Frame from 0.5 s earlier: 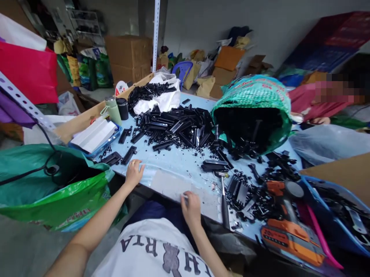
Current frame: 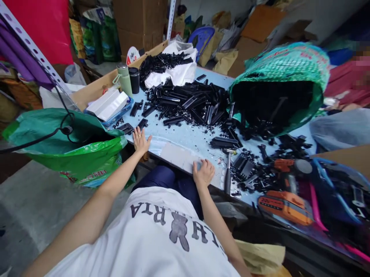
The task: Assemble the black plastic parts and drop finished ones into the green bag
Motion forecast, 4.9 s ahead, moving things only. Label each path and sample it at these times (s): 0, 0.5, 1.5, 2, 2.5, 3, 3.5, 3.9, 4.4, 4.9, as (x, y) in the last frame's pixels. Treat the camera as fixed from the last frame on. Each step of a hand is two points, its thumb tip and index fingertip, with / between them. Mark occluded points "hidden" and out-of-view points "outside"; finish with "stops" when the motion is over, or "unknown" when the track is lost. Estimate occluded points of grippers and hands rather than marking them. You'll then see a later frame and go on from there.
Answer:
bunch of black plastic links: hidden hidden hidden (149, 48) (152, 59) (155, 57) hidden hidden hidden hidden
bunch of black plastic links: hidden hidden hidden (169, 41) (169, 41) (169, 41) (173, 57) (175, 61) (166, 67) hidden
left hand: (150, 136)/(142, 129) (150, 137)/(143, 129) (153, 137)/(152, 125) (152, 79)/(148, 79) (150, 59)/(146, 67) (162, 69)/(160, 77) (165, 50)/(160, 51) (172, 62)/(171, 58) (166, 77)/(166, 76) (149, 68)/(142, 68)

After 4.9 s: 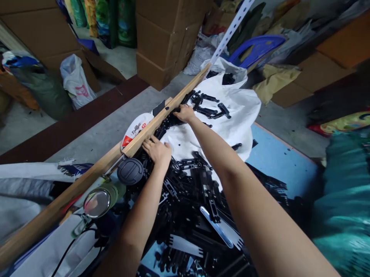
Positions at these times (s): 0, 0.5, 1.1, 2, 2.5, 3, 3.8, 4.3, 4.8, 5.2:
bunch of black plastic links: (166, 127) (165, 141) (162, 209) hidden hidden hidden hidden hidden hidden hidden
bunch of black plastic links: hidden hidden (149, 158) (148, 178) (154, 224) hidden hidden hidden hidden hidden
short black plastic link: (235, 147) (235, 147) (235, 147) (235, 147) (235, 147) (235, 147) (229, 158) hidden hidden hidden
left hand: (164, 143)/(151, 136) (171, 143)/(165, 143) (174, 226)/(176, 218) (148, 184)/(138, 178) (152, 190)/(149, 184) (179, 162)/(174, 153) (174, 234)/(170, 236) (137, 267)/(141, 245) outside outside
right hand: (173, 113)/(179, 108) (158, 138)/(159, 133) (168, 210)/(157, 194) (147, 174)/(150, 165) (161, 232)/(159, 218) (195, 173)/(198, 158) (227, 160)/(225, 155) (164, 241)/(169, 218) outside/(250, 261) outside

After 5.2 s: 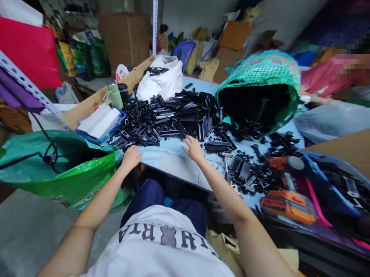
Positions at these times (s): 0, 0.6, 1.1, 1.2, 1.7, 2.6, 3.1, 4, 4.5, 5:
black plastic base plate: hidden hidden (171, 153) (181, 150) (191, 164) (198, 155) (201, 153) (211, 178) outside (242, 161)
black plastic slotted arm: hidden hidden hidden (160, 147) (161, 145) (189, 153) (189, 157) (190, 179) hidden hidden
left hand: (141, 153)/(140, 147) (141, 149)/(142, 149) (165, 148)/(164, 146) (166, 148)/(164, 146) (165, 147)/(163, 143) (189, 156)/(191, 149) (188, 154)/(191, 161) (189, 180)/(179, 184) (177, 166)/(175, 163) (131, 141)/(127, 139)
right hand: (182, 147)/(183, 141) (192, 176)/(192, 171) (174, 163)/(175, 155) (176, 156)/(175, 152) (188, 166)/(190, 158) (197, 154)/(195, 145) (196, 156)/(195, 145) (203, 189)/(200, 175) outside (237, 157)/(240, 150)

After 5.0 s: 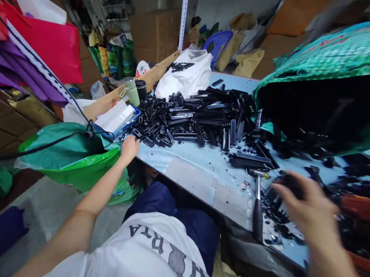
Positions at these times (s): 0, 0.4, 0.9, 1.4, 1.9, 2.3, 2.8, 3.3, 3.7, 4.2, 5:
black plastic base plate: (287, 192) (203, 173) (208, 170) (213, 173) (214, 169) (212, 168) (206, 178) (201, 173) (207, 174) hidden hidden
black plastic slotted arm: hidden hidden hidden (203, 166) (205, 162) (206, 159) (190, 164) (179, 166) hidden hidden hidden
black hinged plastic assembly: hidden hidden hidden hidden hidden hidden hidden hidden (221, 168) (203, 187) (202, 183)
left hand: (139, 140)/(136, 138) (141, 132)/(138, 130) (185, 165)/(191, 160) (206, 168)/(210, 163) (206, 164)/(210, 158) (205, 160)/(210, 155) (201, 176)/(209, 178) (192, 174)/(200, 170) (209, 154)/(207, 155) (204, 194)/(206, 178) (201, 187)/(203, 177)
right hand: (278, 183)/(286, 172) (202, 178)/(206, 168) (207, 174)/(209, 165) (217, 167)/(213, 163) (210, 171)/(212, 158) (206, 169)/(212, 156) (257, 157)/(261, 151) (318, 166)/(321, 161) (232, 172)/(238, 168) (209, 194)/(213, 194) (209, 186)/(214, 188)

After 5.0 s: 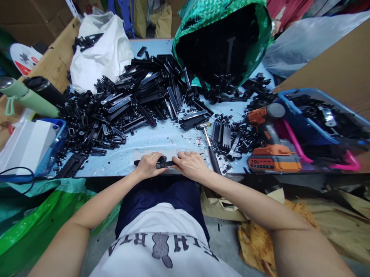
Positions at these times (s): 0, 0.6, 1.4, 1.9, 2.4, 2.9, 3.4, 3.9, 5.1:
black hinged plastic assembly: (166, 163) (164, 158) (160, 161) (160, 161) (160, 159) (162, 159) (171, 159) (190, 214) (157, 131)
left hand: (167, 168)/(165, 157) (176, 122)/(178, 122) (146, 151)/(148, 154) (142, 145)/(142, 145) (140, 154)/(139, 153) (147, 156)/(146, 152) (167, 169)/(167, 156) (156, 199)/(171, 206) (122, 134)/(117, 137)
right hand: (171, 165)/(177, 162) (179, 159)/(179, 154) (176, 118)/(176, 114) (166, 148)/(169, 143) (175, 151)/(177, 146) (174, 154)/(174, 149) (176, 167)/(174, 154) (193, 208)/(176, 198) (177, 158)/(170, 149)

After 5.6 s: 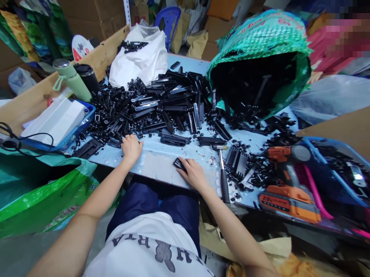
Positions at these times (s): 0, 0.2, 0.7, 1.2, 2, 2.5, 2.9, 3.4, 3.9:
black plastic base plate: (181, 165) (181, 164) (185, 163) (184, 159) (191, 160) (195, 167) (189, 161) (187, 168) (179, 164)
black plastic slotted arm: hidden hidden (176, 155) (177, 155) (177, 163) (182, 165) (182, 158) (177, 157) hidden
left hand: (143, 141)/(133, 138) (144, 136)/(136, 134) (174, 160)/(180, 148) (177, 160)/(182, 150) (179, 162)/(179, 168) (175, 163)/(182, 169) (180, 161)/(183, 151) (175, 157)/(178, 151) (175, 166)/(180, 161)
right hand: (179, 169)/(179, 158) (178, 168)/(179, 157) (187, 154)/(183, 147) (183, 165)/(183, 150) (190, 166)/(189, 151) (197, 174)/(192, 154) (190, 168)/(193, 151) (194, 166)/(194, 152) (254, 171)/(247, 167)

